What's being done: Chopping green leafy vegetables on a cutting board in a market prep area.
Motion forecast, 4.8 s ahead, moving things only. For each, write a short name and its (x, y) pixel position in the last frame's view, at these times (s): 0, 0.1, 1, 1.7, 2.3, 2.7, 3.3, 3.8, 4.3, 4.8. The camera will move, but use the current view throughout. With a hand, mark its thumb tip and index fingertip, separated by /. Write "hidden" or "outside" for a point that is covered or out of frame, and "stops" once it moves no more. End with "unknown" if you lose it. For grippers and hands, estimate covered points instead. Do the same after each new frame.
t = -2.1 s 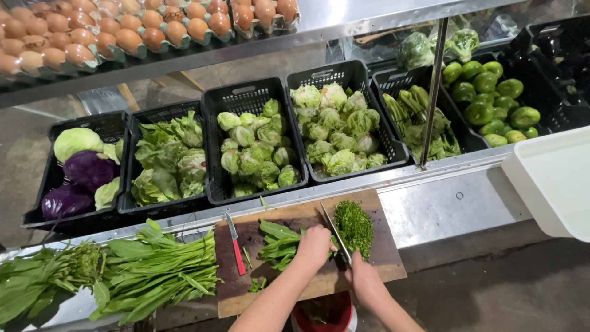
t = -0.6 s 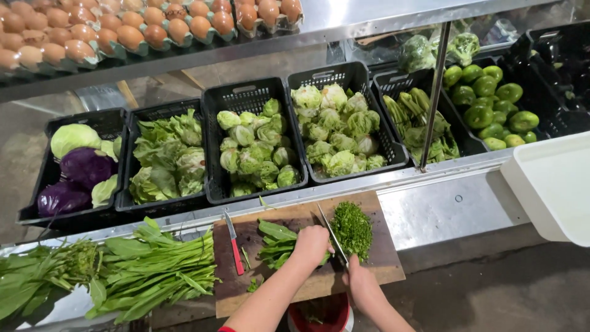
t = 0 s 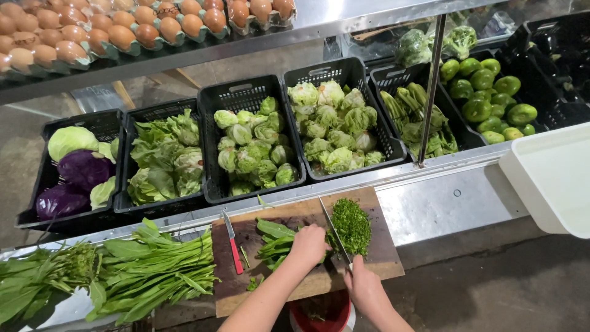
large white-handled chef's knife: (337, 238) (335, 238) (335, 243) (330, 240) (317, 287) stops
bunch of long green leaves: (288, 245) (287, 245) (287, 249) (287, 253) (301, 254) (298, 254) (302, 255) (299, 250) (301, 252) (300, 247)
left hand: (329, 249)/(319, 241) (327, 248)/(319, 241) (328, 250)/(318, 243) (318, 267)/(309, 232) (314, 243)/(314, 226) (310, 235)/(311, 221) (319, 248)/(319, 221) (310, 230)/(307, 231) (308, 237)/(304, 231) (303, 230)/(296, 222)
right hand: (346, 271)/(355, 267) (345, 271)/(354, 267) (345, 271)/(352, 270) (343, 273)/(351, 266) (324, 252)/(330, 228) (311, 264)/(318, 238) (311, 270)/(314, 247) (312, 242)/(311, 232) (304, 226)/(305, 219) (308, 239)/(307, 233)

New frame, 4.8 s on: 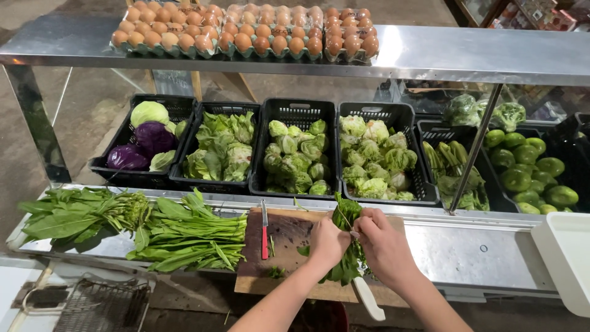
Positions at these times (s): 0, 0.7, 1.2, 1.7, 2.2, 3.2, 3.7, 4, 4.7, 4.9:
large white-handled chef's knife: (357, 279) (357, 279) (357, 279) (357, 279) (357, 279) (378, 241) (371, 244) (364, 241) (359, 244) (357, 247)
bunch of long green leaves: (345, 243) (347, 257) (331, 258) (326, 267) (315, 274) (310, 257) stops
left hand: (346, 232)/(340, 225) (354, 256)/(349, 249) (341, 243)/(341, 242) (341, 272)/(339, 238) (330, 290)/(331, 233) (337, 257)/(343, 236) (344, 258)/(344, 243) (341, 260)/(344, 254) stops
right hand: (359, 234)/(359, 229) (368, 238)/(364, 239) (322, 262)/(323, 253) (349, 257)/(350, 246) (336, 236)/(328, 235) (374, 276)/(380, 266) (367, 286)/(372, 274) (362, 287)/(367, 275) (356, 287)/(362, 284) (356, 285)/(361, 284)

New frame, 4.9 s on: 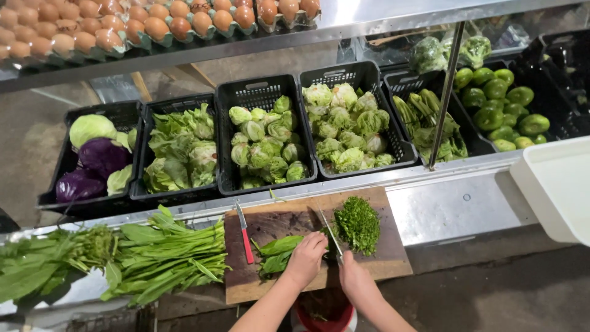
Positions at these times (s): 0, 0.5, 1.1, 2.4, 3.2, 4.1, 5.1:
large white-handled chef's knife: (333, 238) (329, 235) (328, 227) (326, 228) (334, 232) (323, 232) (320, 230)

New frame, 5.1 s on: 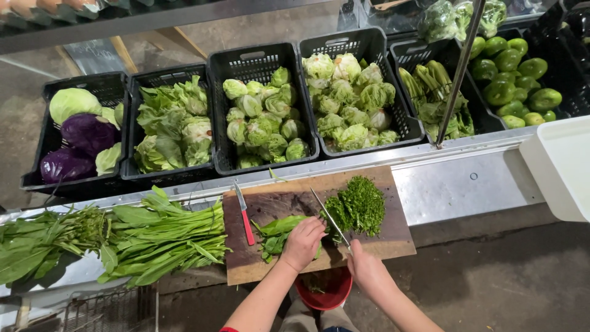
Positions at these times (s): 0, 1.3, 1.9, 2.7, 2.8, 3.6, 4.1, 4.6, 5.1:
large white-handled chef's knife: (334, 224) (333, 223) (332, 224) (332, 225) (330, 224) (344, 225) (349, 218) (335, 219) (336, 220)
left hand: (323, 235)/(324, 226) (319, 238)/(322, 226) (318, 239)/(322, 226) (318, 238)/(321, 227) (318, 238)/(321, 227) (325, 231)/(312, 206) (325, 230)/(319, 211) stops

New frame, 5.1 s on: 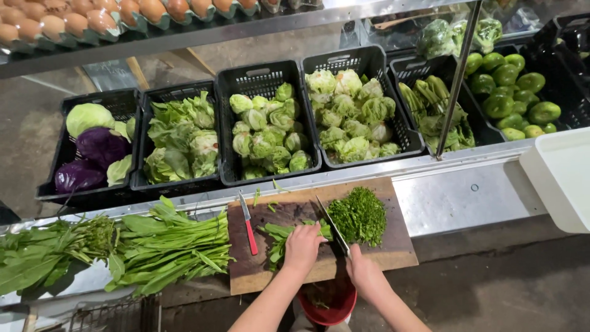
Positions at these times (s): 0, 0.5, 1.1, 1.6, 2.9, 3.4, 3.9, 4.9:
left hand: (323, 238)/(318, 224) (323, 239)/(318, 224) (321, 237)/(317, 236) (323, 239)/(317, 237) (317, 239)/(317, 237) (323, 238)/(317, 233) (316, 237)/(316, 236) (322, 236)/(317, 229)

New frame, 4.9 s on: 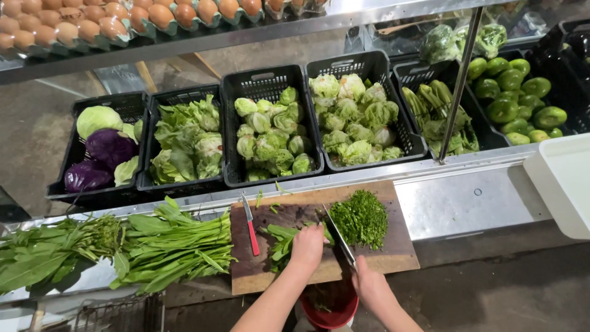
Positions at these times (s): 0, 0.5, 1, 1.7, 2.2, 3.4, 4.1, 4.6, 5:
large white-handled chef's knife: (340, 239) (333, 241) (331, 240) (334, 245) (331, 239) (333, 244) (357, 246) (379, 225) (382, 235)
left hand: (324, 239)/(319, 232) (319, 236)/(319, 238) (318, 240)/(320, 242) (326, 243)/(320, 241) (321, 241)/(318, 240) (324, 244)/(320, 244) (332, 254)/(312, 222) (306, 255)/(301, 231) (307, 256)/(301, 231)
right hand: (352, 273)/(358, 267) (348, 273)/(353, 269) (350, 268)/(348, 261) (351, 275)/(352, 263) (345, 272)/(351, 265) (349, 270)/(349, 262) (368, 272)/(374, 264) (381, 249)/(396, 236) (342, 247)/(347, 225)

